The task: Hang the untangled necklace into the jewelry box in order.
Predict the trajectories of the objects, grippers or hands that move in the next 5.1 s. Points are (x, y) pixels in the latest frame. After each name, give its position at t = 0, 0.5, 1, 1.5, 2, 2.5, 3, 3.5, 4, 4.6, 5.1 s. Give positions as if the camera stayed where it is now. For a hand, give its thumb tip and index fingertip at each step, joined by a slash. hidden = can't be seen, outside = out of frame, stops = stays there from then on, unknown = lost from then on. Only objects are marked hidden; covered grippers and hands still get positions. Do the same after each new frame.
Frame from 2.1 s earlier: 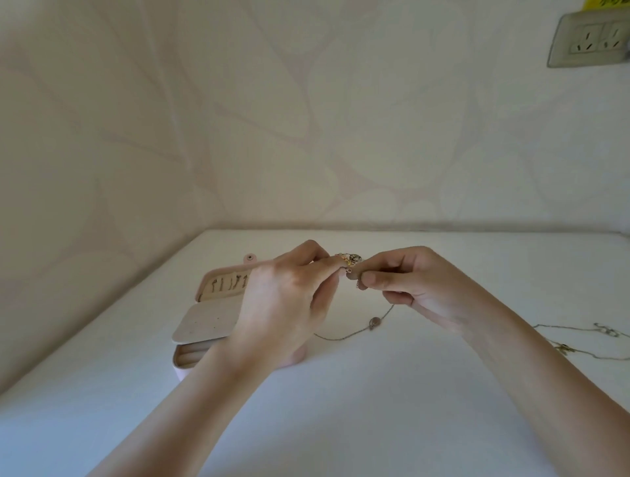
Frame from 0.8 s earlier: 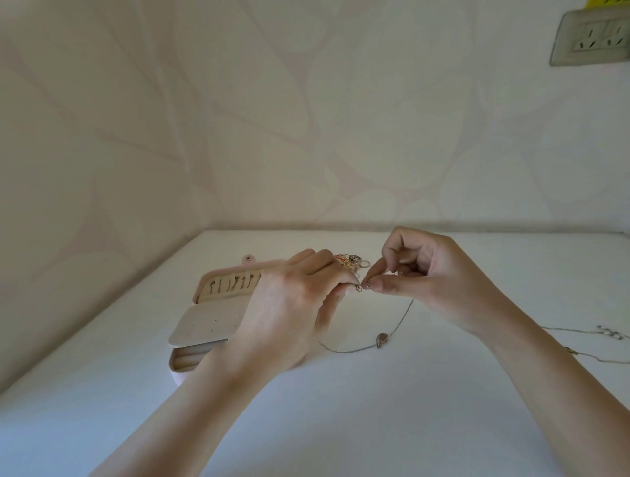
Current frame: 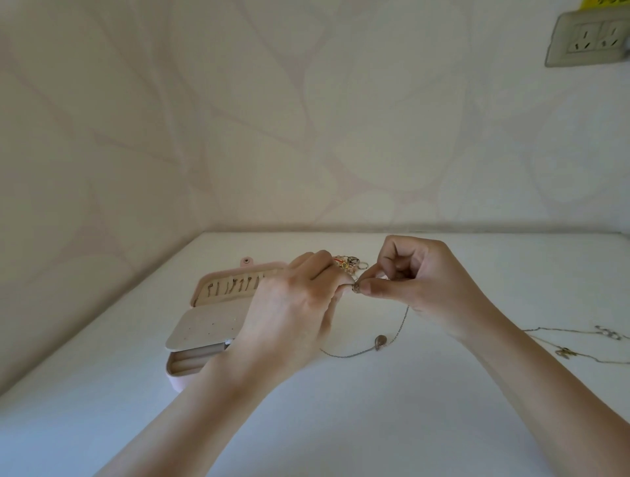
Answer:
pink jewelry box: (212, 328) (212, 328) (212, 328) (212, 328) (247, 331) (251, 325) (251, 317) stops
thin necklace with dark pendant: (380, 342) (381, 342) (382, 342) (377, 345) (371, 313) (287, 228) (263, 209) (270, 231) (270, 257) (269, 254) (267, 252)
left hand: (337, 275)/(344, 283) (333, 279)/(339, 285) (338, 273)/(336, 279) (329, 275)/(324, 289) (260, 267)/(262, 267) (272, 286)/(254, 276) (278, 282)/(260, 273) (270, 275)/(261, 270) stops
right hand: (355, 290)/(399, 280) (358, 288)/(391, 290) (353, 286)/(346, 274) (329, 285)/(328, 296) (316, 209)/(315, 232) (271, 123)/(269, 138) (244, 123)/(240, 134) (253, 187)/(247, 190) (269, 225)/(269, 234) (265, 220)/(258, 220) (260, 219)/(259, 220)

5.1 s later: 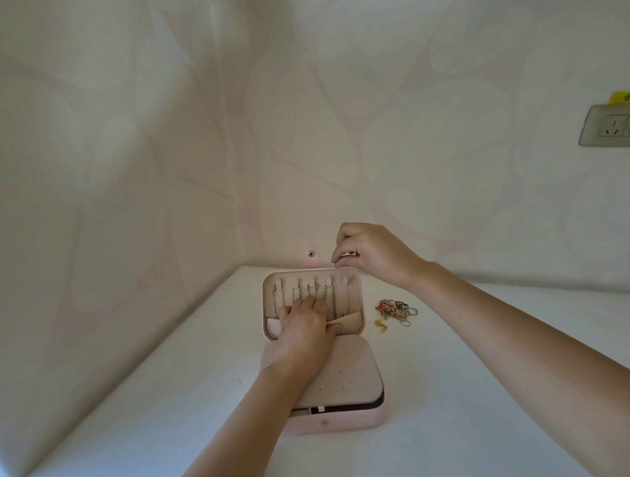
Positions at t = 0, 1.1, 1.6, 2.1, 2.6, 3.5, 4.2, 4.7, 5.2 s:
pink jewelry box: (328, 356) (328, 356) (329, 355) (328, 356) (328, 354) (333, 358) (347, 376) (352, 382) (352, 382)
gold chain necklace: outside outside outside outside outside outside outside (565, 398) (526, 407)
left hand: (339, 313)/(328, 309) (338, 314)/(327, 309) (338, 313)/(326, 308) (338, 313)/(328, 309) (338, 313)/(327, 309) (338, 319)/(348, 308) (351, 326)/(354, 330) (350, 326)/(355, 329) (350, 326)/(356, 324)
right hand: (336, 263)/(334, 264) (349, 266)/(342, 269) (351, 268)/(341, 271) (346, 274)/(340, 274) (343, 274)/(339, 275) (348, 279)/(342, 268) (528, 364)/(543, 355) (507, 431)/(519, 402) (509, 446)/(517, 419)

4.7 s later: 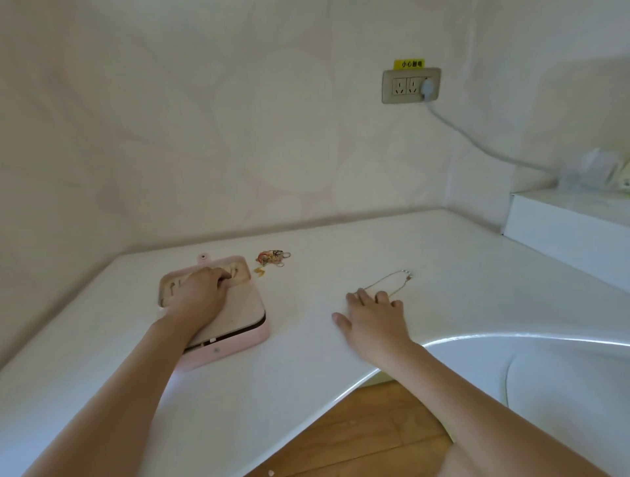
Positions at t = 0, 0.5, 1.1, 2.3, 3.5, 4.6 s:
gold chain necklace: (388, 284) (366, 299) hidden (228, 221) (226, 234) (237, 253)
right hand: (336, 310)/(349, 292) (337, 318)/(345, 301) (330, 286)/(333, 292) (193, 172)/(186, 169) (213, 204)/(204, 201) (229, 235)/(225, 236)

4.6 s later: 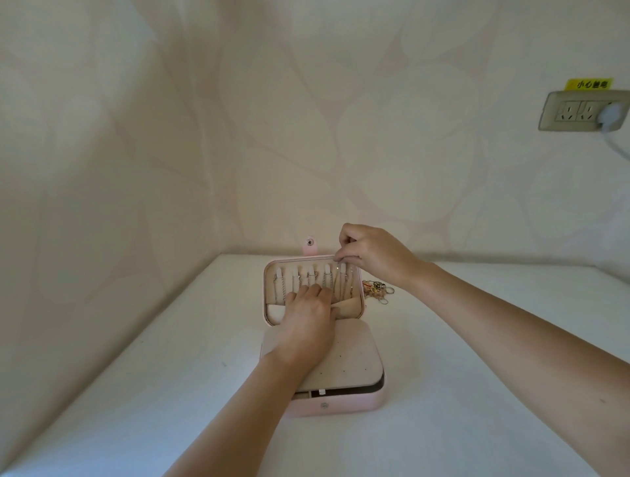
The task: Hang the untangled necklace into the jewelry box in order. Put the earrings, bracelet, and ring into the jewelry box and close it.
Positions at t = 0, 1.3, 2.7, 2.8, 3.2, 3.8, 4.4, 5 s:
pink jewelry box: (331, 343) (331, 342) (324, 336) (325, 336) (321, 330) (349, 352) (309, 358) (344, 404)
pile of bracelets and rings: (377, 289) (377, 289) (377, 289) (377, 289) (377, 289) (377, 289) (383, 325) (403, 338)
gold leaf drop earring: hidden hidden hidden hidden hidden hidden (376, 369) (426, 434)
left hand: (330, 311)/(327, 313) (326, 315)/(326, 314) (289, 302)/(273, 296) (287, 300)/(276, 293) (261, 275)/(282, 289) (290, 299)/(289, 295) (257, 300)/(254, 291) (413, 378)/(402, 332)
right hand: (343, 262)/(338, 262) (345, 255)/(332, 260) (346, 358)/(321, 313) (348, 360)/(323, 310) (335, 339)/(323, 319) (365, 281)/(371, 272) (378, 373)/(376, 313) (442, 457)/(433, 343)

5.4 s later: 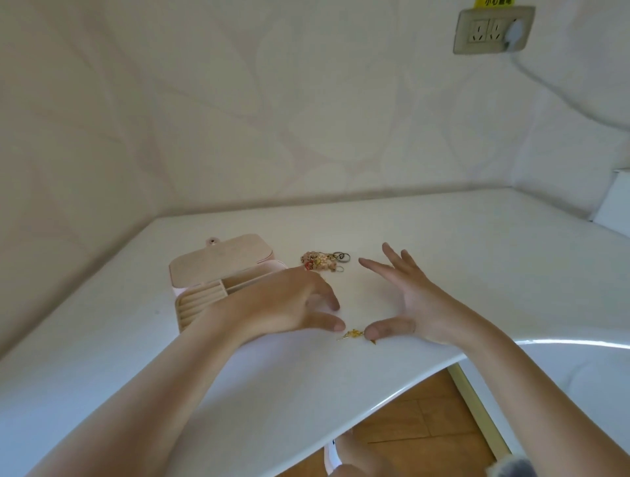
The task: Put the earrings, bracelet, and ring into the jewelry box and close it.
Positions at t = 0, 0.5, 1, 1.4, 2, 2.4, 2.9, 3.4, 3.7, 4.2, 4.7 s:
pink jewelry box: (222, 285) (222, 285) (222, 285) (233, 295) (237, 295) (235, 300) (220, 287) (195, 280) (193, 282) (182, 280) (173, 268)
gold leaf drop earring: (356, 334) (369, 323) (378, 322) (330, 256) (258, 248) (248, 255) (232, 254) (205, 261) stops
left hand: (348, 319)/(343, 302) (350, 313)/(351, 310) (286, 252)/(287, 256) (183, 250)/(177, 251) (213, 248)/(213, 261) (219, 244)/(223, 245) (191, 201)/(198, 215) (188, 263)/(204, 253) (186, 265)/(207, 251) (190, 260)/(208, 245) (203, 228)/(211, 235)
right hand: (360, 336)/(357, 254) (365, 319)/(354, 307) (353, 325)/(353, 326) (319, 248)/(304, 245) (249, 236)/(240, 236) (238, 245)/(229, 243) (219, 240)/(213, 235) (193, 236)/(201, 240) (201, 229)/(207, 234) (197, 232)/(204, 237) (196, 238)/(201, 242)

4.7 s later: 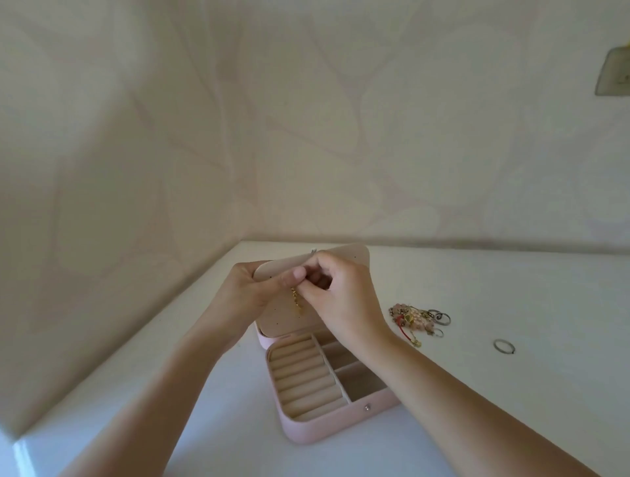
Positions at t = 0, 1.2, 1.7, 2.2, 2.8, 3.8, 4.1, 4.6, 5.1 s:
pink jewelry box: (319, 342) (330, 343) (329, 342) (331, 341) stops
pale dangling earring: hidden (413, 295) (378, 259) (364, 271) (360, 293) (344, 271) (349, 272) (339, 275) (332, 277)
left hand: (309, 270)/(308, 276) (307, 261)/(303, 272) (303, 264)/(299, 266) (295, 256)/(289, 275) (307, 264)/(305, 254) (305, 261)/(306, 258) (313, 276)/(311, 264) (310, 270)/(314, 266) (317, 278)/(321, 258)
right hand: (293, 277)/(298, 282) (399, 284)/(407, 286) (376, 249)/(372, 245) (358, 255)/(349, 250) (326, 280)/(328, 280) (326, 279)/(327, 266) (327, 279)/(328, 271) (324, 280)/(321, 272) (323, 277)/(322, 270)

